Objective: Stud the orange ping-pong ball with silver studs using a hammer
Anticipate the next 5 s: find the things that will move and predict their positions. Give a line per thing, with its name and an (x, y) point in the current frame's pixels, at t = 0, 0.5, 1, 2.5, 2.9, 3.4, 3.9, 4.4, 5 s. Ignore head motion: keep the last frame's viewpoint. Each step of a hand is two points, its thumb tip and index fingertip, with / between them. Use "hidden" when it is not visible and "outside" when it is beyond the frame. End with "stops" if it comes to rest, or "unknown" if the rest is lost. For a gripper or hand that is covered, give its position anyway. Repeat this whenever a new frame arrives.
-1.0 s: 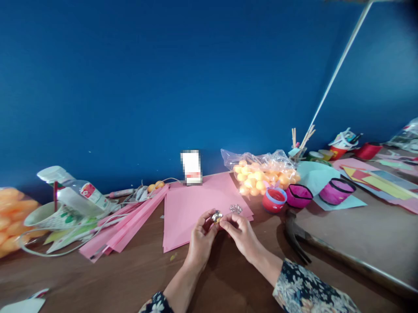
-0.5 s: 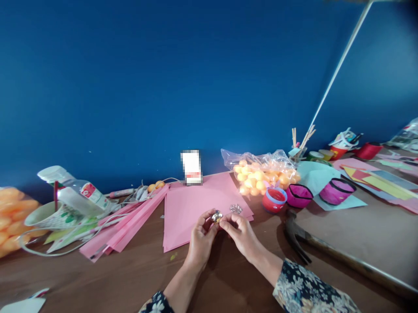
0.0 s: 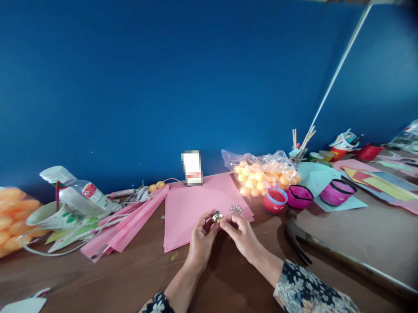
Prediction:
right hand: (222, 221)/(221, 225) (222, 222)/(221, 226) (222, 222)/(221, 226) (221, 222)/(223, 225) (221, 221)/(223, 225) (223, 220)/(224, 220) (221, 226)/(220, 214) stops

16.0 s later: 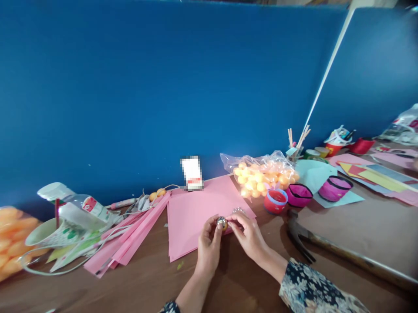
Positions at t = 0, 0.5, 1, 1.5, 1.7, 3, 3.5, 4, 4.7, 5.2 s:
claw hammer with wooden handle: (340, 253) (340, 253) (340, 253) (340, 253) (340, 253) (340, 253) (342, 250) (338, 266) (280, 275) (272, 267)
left hand: (220, 225)/(219, 216) (221, 225)/(220, 216) (221, 225)/(219, 217) (222, 226)/(220, 217) (222, 226)/(220, 217) (213, 226)/(212, 219) (212, 225)/(213, 217) (210, 225)/(211, 217) (215, 225)/(215, 215) (217, 225)/(216, 214)
right hand: (232, 222)/(227, 222) (233, 222)/(227, 221) (233, 221)/(227, 221) (233, 222)/(228, 222) (233, 222)/(229, 222) (279, 232)/(272, 215) (329, 254)/(324, 238) (338, 271)/(332, 259) (275, 291)/(267, 274) (260, 265)/(254, 263)

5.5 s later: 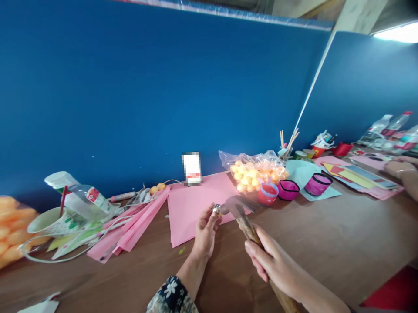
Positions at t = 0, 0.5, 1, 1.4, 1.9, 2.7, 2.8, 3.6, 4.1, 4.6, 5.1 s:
left hand: (216, 213)/(213, 203) (218, 214)/(215, 205) (219, 214)/(216, 202) (222, 216)/(218, 205) (221, 215)/(219, 204) (218, 214)/(217, 204) (217, 214)/(216, 204) (220, 215)/(221, 208) stops
right hand: (248, 240)/(245, 244) (251, 239)/(245, 239) (251, 239)/(246, 243) (253, 239)/(249, 241) (250, 237)/(247, 239) (251, 241)/(245, 237) (252, 240)/(245, 235) stops

